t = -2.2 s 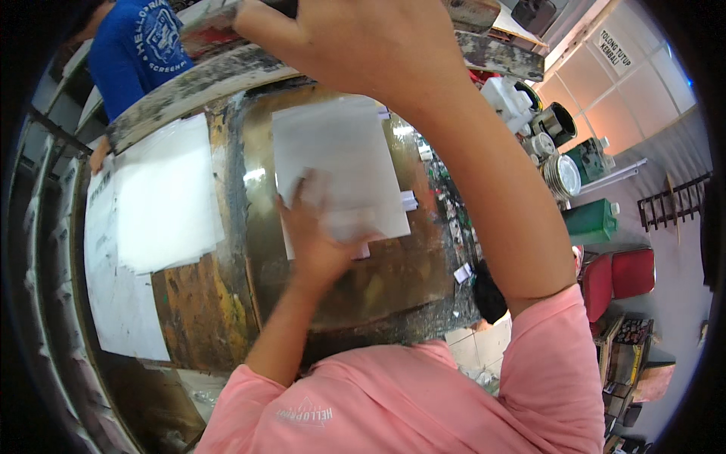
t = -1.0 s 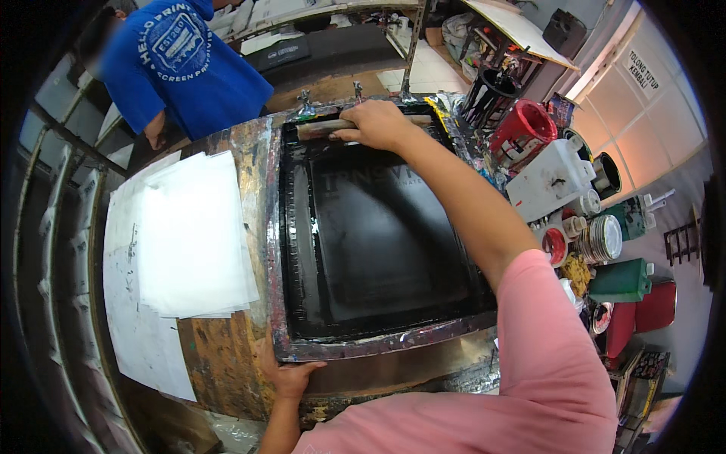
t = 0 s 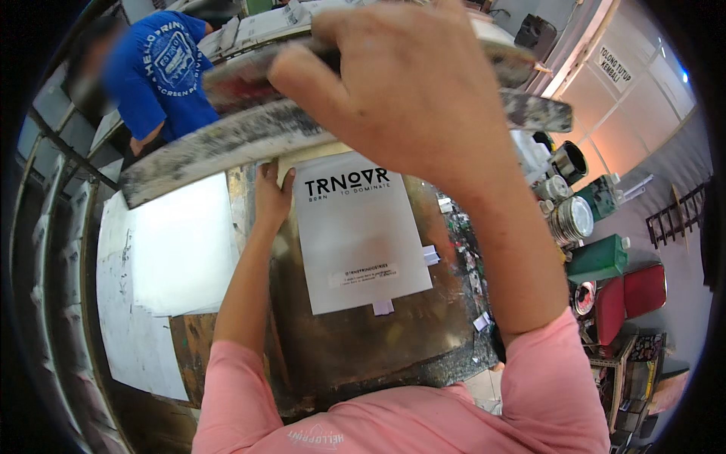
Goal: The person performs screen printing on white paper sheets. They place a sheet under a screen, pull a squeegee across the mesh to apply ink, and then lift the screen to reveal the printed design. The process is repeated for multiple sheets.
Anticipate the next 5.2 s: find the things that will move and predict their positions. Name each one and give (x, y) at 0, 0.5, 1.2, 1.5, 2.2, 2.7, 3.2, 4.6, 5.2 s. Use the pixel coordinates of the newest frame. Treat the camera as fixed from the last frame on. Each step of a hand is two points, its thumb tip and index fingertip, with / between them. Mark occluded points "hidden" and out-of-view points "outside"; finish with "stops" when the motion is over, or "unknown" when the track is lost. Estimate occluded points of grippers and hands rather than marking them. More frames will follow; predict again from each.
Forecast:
wooden screen printing frame: (329, 119) (301, 123) (288, 147) (333, 125) (354, 215) (358, 225) (356, 225) (300, 90) (305, 190)
wooden squeegee: (369, 62) (348, 63) (364, 84) (368, 88) (393, 247) (374, 254) (343, 137) (324, 48) (371, 143)
white paper sheet: (361, 230) (322, 243) (167, 261) (167, 261) hidden hidden hidden hidden hidden
white paper sheet: hidden hidden (234, 253) (356, 229) (361, 316) hidden hidden (335, 228) (170, 262)
left hand: (283, 167)/(275, 162) (224, 217)/(225, 225) (322, 316)/(291, 258) (431, 323)/(406, 259) (277, 318)/(227, 266) (317, 347)/(270, 312) (314, 353)/(256, 313) (242, 184)/(242, 188) (209, 291)/(181, 268)
right hand: (296, 72)/(341, 62) (307, 64)/(356, 60) (305, 94)/(344, 64) (283, 66)/(358, 107) (350, 265)/(365, 231) (354, 271)/(352, 247) (313, 151)/(328, 141) (310, 64)/(359, 53) (328, 141)/(362, 114)

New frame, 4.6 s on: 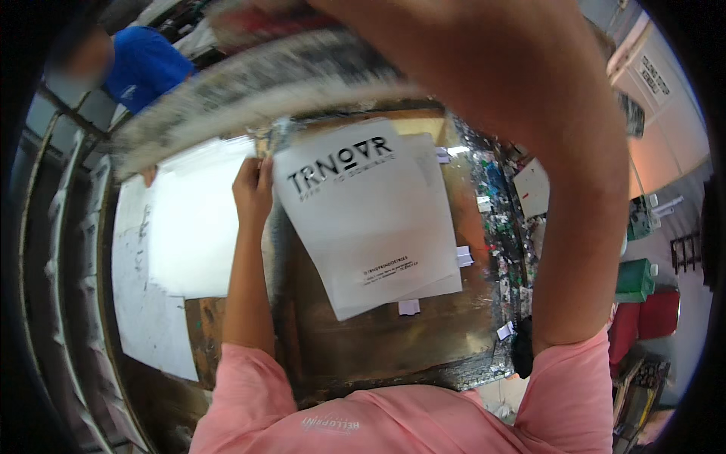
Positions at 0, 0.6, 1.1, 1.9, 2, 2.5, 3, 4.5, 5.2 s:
wooden screen printing frame: (340, 68) (341, 191) (373, 138) (376, 218) (387, 220) (386, 212) (387, 215) (351, 87) (338, 167)
wooden squeegee: (374, 17) (428, 143) (442, 84) (430, 229) (427, 276) (399, 231) (379, 125) (422, 16) (434, 110)
white paper sheet: (365, 218) (187, 243) (187, 243) hidden hidden hidden hidden hidden hidden
white paper sheet: hidden hidden (389, 233) (397, 324) hidden hidden hidden (391, 217) (212, 254)
left hand: (268, 164)/(267, 168) (227, 274)/(199, 248) (449, 316)/(426, 248) (290, 295)/(243, 241) (317, 320)/(272, 268) (335, 339)/(289, 298) (334, 346)/(276, 302) (326, 146)/(321, 144) (170, 271)/(165, 273)
right hand: (357, 36)/(419, 28) (376, 137)/(417, 104) (332, 88)/(421, 113) (368, 232)/(404, 200) (393, 289)/(408, 263) (380, 245)/(379, 219) (352, 137)/(366, 125) outside/(410, 18) (379, 110)/(423, 77)

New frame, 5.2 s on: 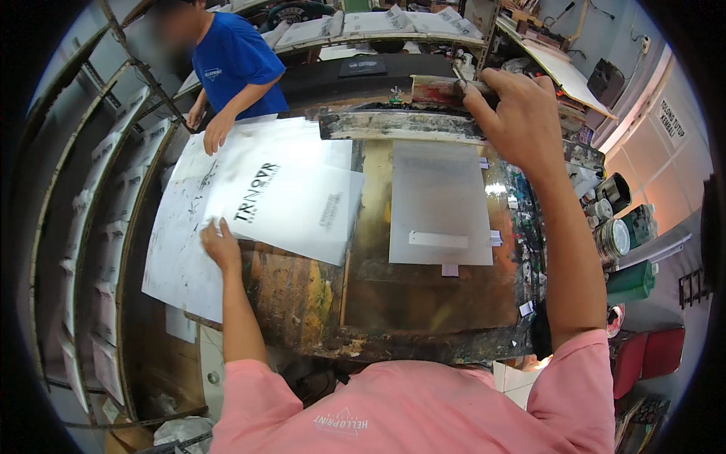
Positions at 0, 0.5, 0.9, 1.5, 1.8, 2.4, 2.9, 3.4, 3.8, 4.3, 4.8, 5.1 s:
wooden screen printing frame: (437, 123) (458, 105) (454, 86) (442, 191) (439, 201) (438, 200) (455, 168) (463, 93) (458, 104) (443, 124) (453, 107) (445, 88)
wooden squeegee: (490, 100) (494, 84) (486, 167) (467, 249) (451, 261) (438, 137) (478, 215) (494, 73) (493, 86) (496, 107) (491, 84) (490, 123)
white paper sheet: (286, 202) (267, 181) (267, 181) hidden hidden hidden hidden hidden hidden hidden hidden hidden
white paper sheet: hidden (398, 196) (436, 211) hidden hidden hidden (431, 253) (438, 207) (413, 209) (252, 192) stops
white paper sheet: hidden hidden hidden hidden hidden hidden hidden hidden hidden hidden (411, 194) (447, 211)
left hand: (230, 216)/(223, 217) (443, 286)/(433, 227) (480, 304)/(472, 245) (376, 276)/(341, 234) (372, 299)/(341, 257) (373, 300)/(333, 253) (371, 241)/(322, 206) (382, 152)/(382, 142) (331, 163)/(330, 166) (200, 216)/(188, 216) (457, 295)/(444, 236) (493, 304)/(479, 246)
right hand: (467, 93)/(485, 85) (459, 52)/(489, 85) (459, 38)/(496, 84) (441, 258)/(453, 244) (431, 272)/(435, 246) (416, 142)/(428, 137) (450, 217)/(469, 199) (463, 66)/(491, 76) (463, 74)/(487, 81) (465, 99)/(488, 101) (459, 71)/(480, 73) (467, 72)/(489, 84)

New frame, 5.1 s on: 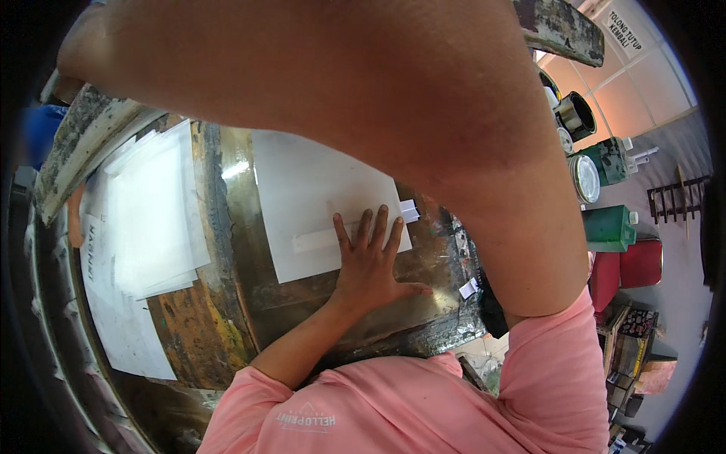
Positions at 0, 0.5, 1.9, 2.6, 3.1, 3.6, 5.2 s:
wooden screen printing frame: (125, 119) (297, 174) (329, 170) (179, 45) (199, 165) (198, 155) (329, 176)
wooden squeegee: (293, 95) (335, 196) (356, 236) outside (244, 59) (258, 55) (337, 187)
white paper sheet: (329, 199) (322, 298) hidden (327, 186) (237, 235) (125, 275) hidden
left hand: (425, 292)/(393, 220) (219, 280)/(175, 240) (278, 302)/(225, 271) (249, 117)/(246, 114) (149, 260)/(154, 260) (234, 268)/(194, 225) (291, 316)/(241, 279)
right hand: (160, 38)/(265, 11) (269, 228)/(304, 180) (321, 250)/(335, 223) (141, 34)/(237, 7) (172, 71)/(265, 43) (194, 92)/(248, 24) (316, 208)/(312, 180)

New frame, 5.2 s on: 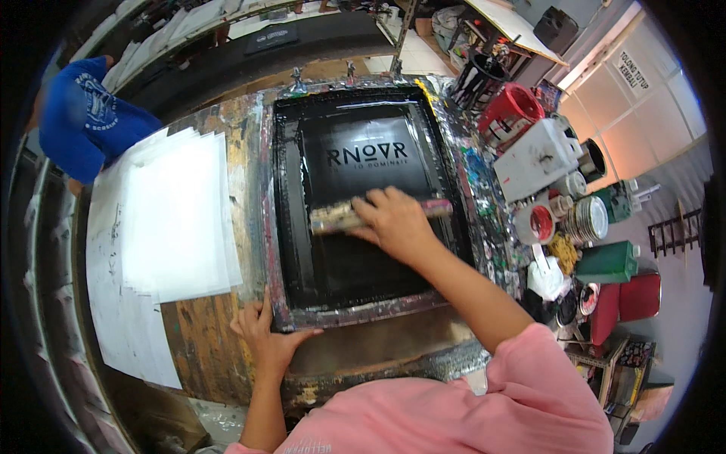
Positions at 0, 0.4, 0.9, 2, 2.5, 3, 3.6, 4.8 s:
wooden screen printing frame: (369, 202) (368, 199) (384, 200) (382, 120) (383, 134) (377, 100) (404, 111) (367, 204)
wooden squeegee: (381, 213) (356, 107) (418, 271) (453, 63) (454, 79) (444, 62) (466, 58) (360, 107)
white paper sheet: hidden hidden hidden (278, 244) (144, 308) (144, 308) hidden hidden
white paper sheet: hidden hidden hidden hidden (203, 216) (369, 219) (390, 219) hidden
left hand: (317, 335)/(269, 294) (317, 342)/(255, 296) (293, 311)/(235, 272) (170, 250)/(175, 252) (238, 278)/(206, 244) (438, 305)/(414, 237) (388, 259)/(325, 201) (316, 341)/(258, 297)
right hand: (358, 232)/(358, 204) (324, 118)/(340, 107) (378, 287)/(403, 255) (354, 14)/(427, 48) (364, 67)/(414, 40) outside/(422, 66) (353, 14)/(421, 65) (330, 118)/(343, 106)

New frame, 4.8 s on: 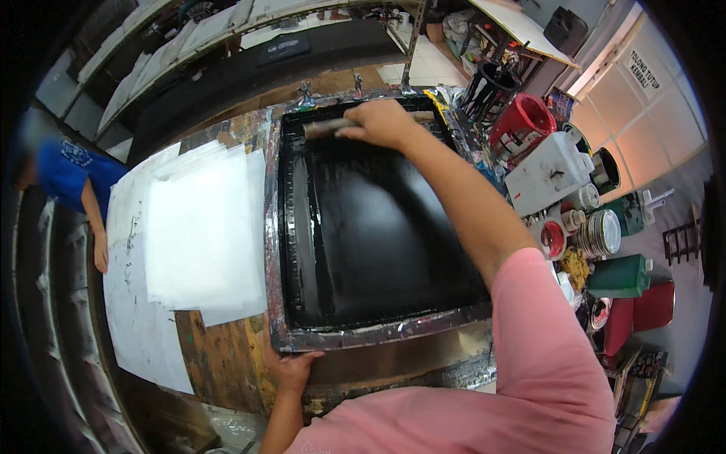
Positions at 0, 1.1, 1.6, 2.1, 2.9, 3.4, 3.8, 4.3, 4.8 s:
wooden screen printing frame: (377, 221) (353, 154) (365, 180) (361, 209) (343, 174) (374, 170) (382, 222) (374, 219) (382, 219)
wooden squeegee: (369, 123) hidden (435, 118) (427, 148) (422, 122) (419, 105) (411, 303) (381, 192) (373, 147)
white paper sheet: hidden (381, 228) (319, 245) (162, 315) (162, 315) hidden hidden hidden hidden
white paper sheet: (221, 236) (221, 236) (221, 236) (221, 236) (385, 235) (389, 245) hidden hidden hidden
left hand: (325, 355)/(269, 311) (310, 154)/(302, 140) (210, 218)/(212, 222) (172, 308)/(152, 302) (429, 330)/(410, 260) (339, 284)/(282, 229) (319, 333)/(275, 292) (322, 351)/(278, 309) (316, 345)/(265, 311)
right hand: (338, 134)/(352, 122) (260, 9)/(432, 102) (270, 57)/(423, 123) (338, 136)/(407, 115) (285, 7)/(458, 127) (277, 48)/(395, 82) (381, 320)/(392, 295) (353, 211)/(362, 190) (339, 160)/(356, 146)

